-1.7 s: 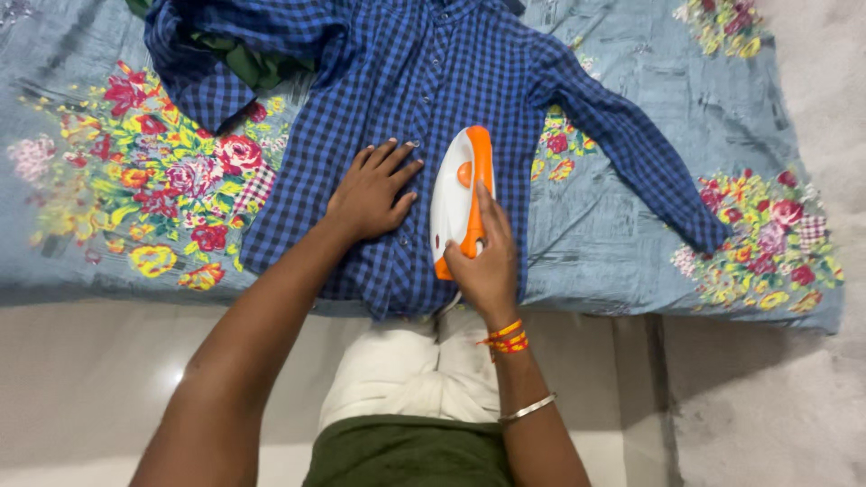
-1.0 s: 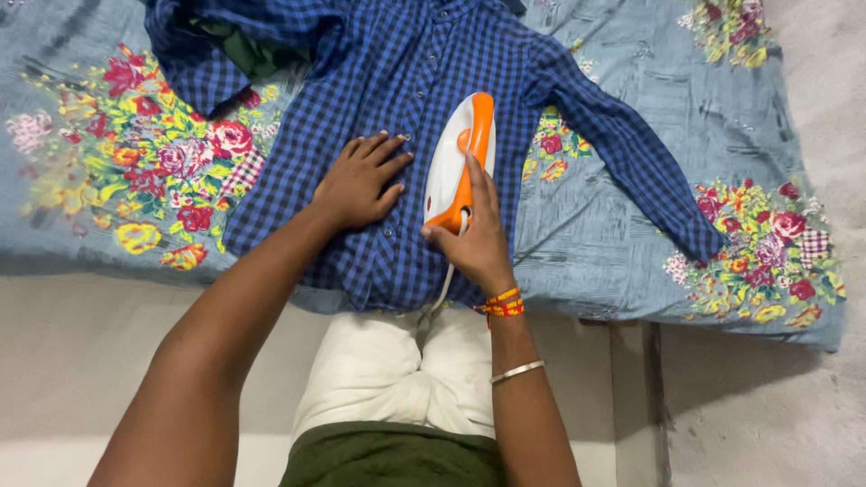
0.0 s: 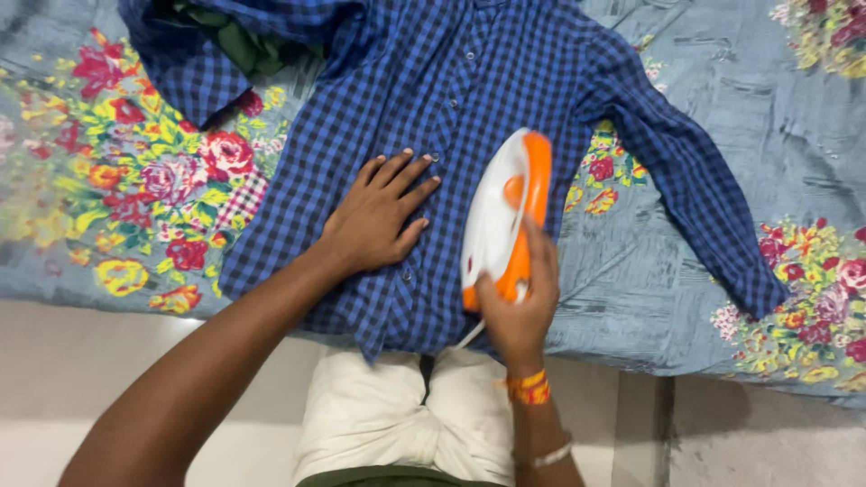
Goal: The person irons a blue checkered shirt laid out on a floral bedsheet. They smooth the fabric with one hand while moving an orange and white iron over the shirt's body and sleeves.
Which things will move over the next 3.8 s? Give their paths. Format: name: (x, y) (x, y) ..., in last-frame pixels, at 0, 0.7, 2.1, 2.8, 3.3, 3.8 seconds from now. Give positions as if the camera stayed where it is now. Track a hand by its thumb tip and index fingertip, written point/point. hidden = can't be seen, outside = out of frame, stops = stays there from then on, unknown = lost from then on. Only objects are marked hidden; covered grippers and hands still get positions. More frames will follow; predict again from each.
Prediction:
orange and white iron: (507, 219) (471, 186) (496, 278) (479, 272) (468, 264) (478, 209)
left hand: (423, 223)/(435, 177) (423, 226)/(432, 179) (423, 220)/(433, 173) (428, 284)/(443, 221) (419, 269)/(426, 212) (417, 280)/(433, 211)
right hand: (490, 275)/(525, 217) (446, 249)/(488, 176) (483, 348)/(519, 287) (460, 342)/(498, 276) (449, 326)/(486, 260) (463, 258)/(492, 196)

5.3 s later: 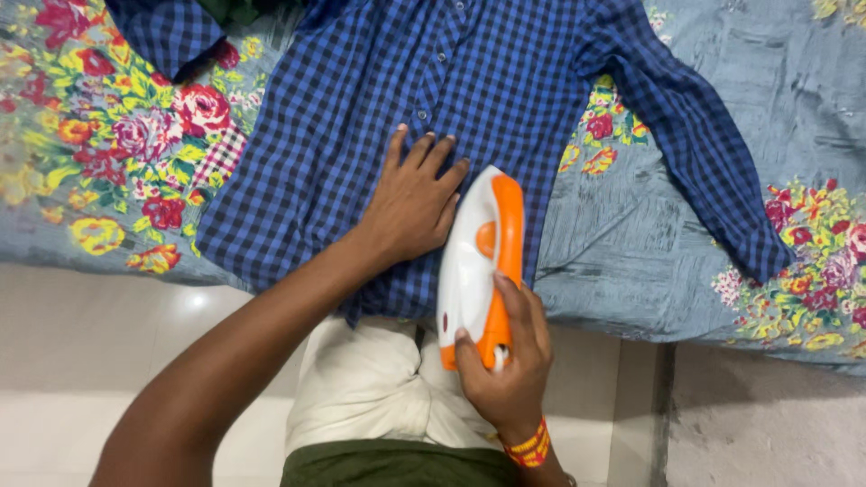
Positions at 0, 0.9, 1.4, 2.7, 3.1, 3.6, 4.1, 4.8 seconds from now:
orange and white iron: (482, 268) (509, 127) (480, 170) (459, 137) (480, 93) (500, 86) (466, 137) (463, 161)
left hand: (452, 204)/(461, 166) (428, 183)/(441, 145) (427, 189)/(441, 151) (404, 179)/(417, 131) stops
right hand: (470, 333)/(504, 280) (489, 174)/(524, 109) (471, 225)/(497, 164) (451, 187)/(503, 109) (469, 141)/(510, 51) (486, 125)/(540, 38) (455, 191)/(502, 106) (446, 199)/(494, 130)

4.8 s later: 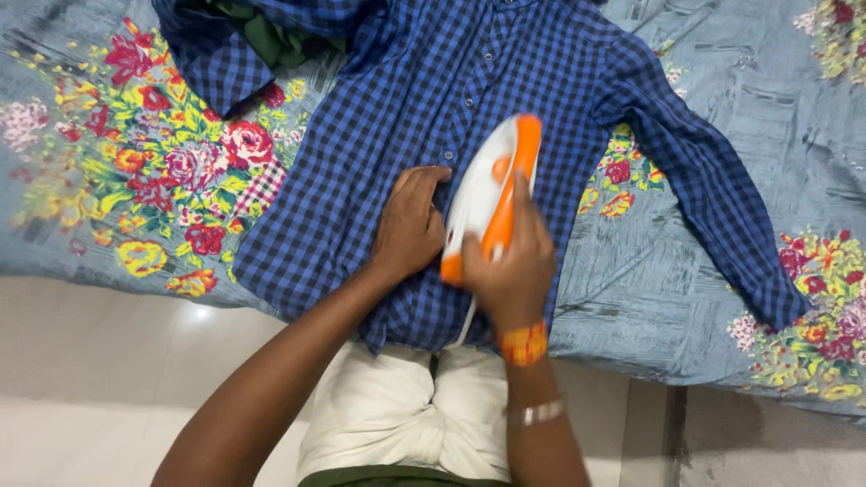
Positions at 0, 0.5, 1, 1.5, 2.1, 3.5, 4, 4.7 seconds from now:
orange and white iron: (492, 199) (487, 237) (397, 210) (379, 141) (357, 155) (316, 258) (355, 260) (361, 241)
left hand: (428, 210)/(444, 171) (425, 197)/(443, 167) (333, 165)/(330, 128) (308, 154)/(318, 122) (288, 140)/(305, 118) (232, 126)/(293, 98) (335, 169)/(338, 142) (331, 177)/(330, 141)
right hand: (474, 233)/(523, 172) (489, 281)/(520, 210) (397, 257)/(419, 179) (373, 167)/(399, 79) (346, 151)/(382, 69) (310, 251)/(320, 190) (357, 247)/(369, 189) (362, 233)/(369, 175)

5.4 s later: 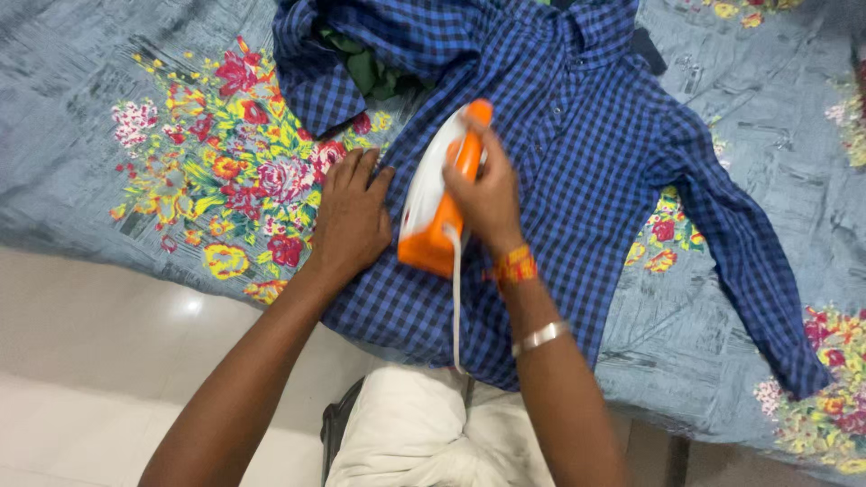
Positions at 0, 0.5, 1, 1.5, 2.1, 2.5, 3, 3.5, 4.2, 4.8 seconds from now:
orange and white iron: (444, 189) (429, 223) (521, 82) (481, 98) (470, 127) (499, 92) (474, 113) (404, 222) (384, 262) (364, 278)
left hand: (380, 210)/(387, 170) (398, 171)/(403, 149) (450, 90)/(460, 44) (433, 64)/(406, 0) (433, 58)/(440, 28) (428, 56)/(441, 26) (420, 74)/(445, 39) (370, 174)/(393, 162) (374, 165)/(382, 153) (359, 135)/(362, 132)
right hand: (451, 169)/(464, 123) (438, 207)/(449, 153) (542, 49)/(562, 6) (495, 60)/(513, 24) (479, 99)/(498, 55) (512, 47)/(531, 3) (478, 77)/(508, 30) (399, 191)/(427, 148) (377, 231)/(393, 187) (351, 261)/(357, 211)

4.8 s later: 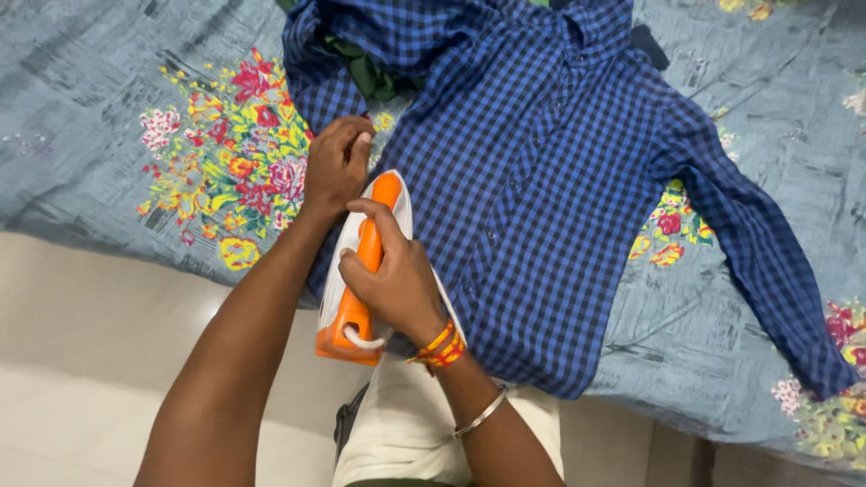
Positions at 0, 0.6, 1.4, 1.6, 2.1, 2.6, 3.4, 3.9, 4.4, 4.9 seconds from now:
orange and white iron: (365, 268) (372, 281) (497, 155) (510, 176) (625, 100) (625, 57) (615, 82) (611, 81) (611, 69) (618, 61)
left hand: (366, 135)/(369, 133) (360, 128)/(367, 129) (432, 157)/(442, 131) (435, 152)/(442, 130) (568, 110)/(571, 68) (571, 116)/(580, 74) (570, 117)/(576, 81) (567, 118)/(574, 84) stops
right hand: (353, 251)/(361, 204) (378, 250)/(383, 206) (513, 116)/(522, 88) (532, 146)/(546, 91) (633, 105)/(665, 35) (643, 35)/outside (631, 64)/(659, 18) (633, 55)/(656, 16) (626, 49)/(659, 3) (631, 45)/outside

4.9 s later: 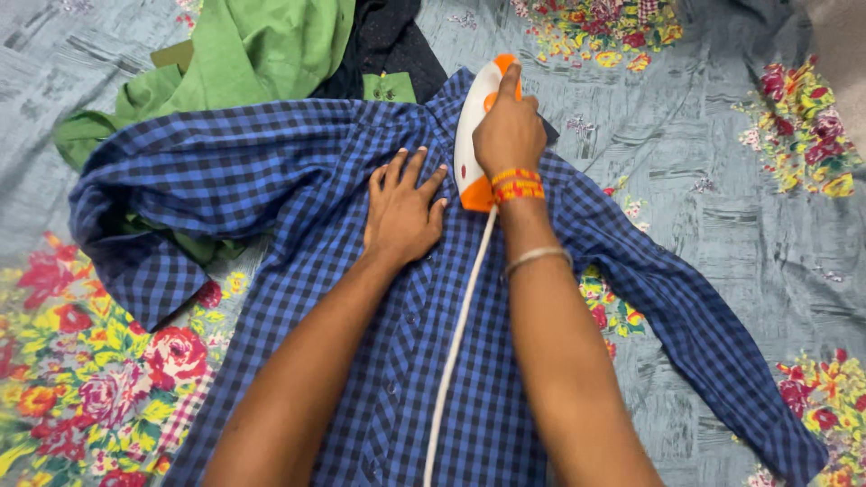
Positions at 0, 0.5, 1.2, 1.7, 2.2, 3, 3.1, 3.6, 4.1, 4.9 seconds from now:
orange and white iron: (487, 133) (485, 140) (475, 125) (486, 189) (492, 216) (489, 201) (492, 181) (490, 189) (486, 161) (496, 194)
right hand: (495, 115)/(522, 58) (496, 116)/(517, 70) (485, 99)/(490, 48) (492, 168)/(504, 117) (500, 196)/(514, 146) (493, 168)/(513, 122) (494, 151)/(514, 106) (491, 158)/(512, 114) (486, 128)/(493, 82) (486, 156)/(497, 110)

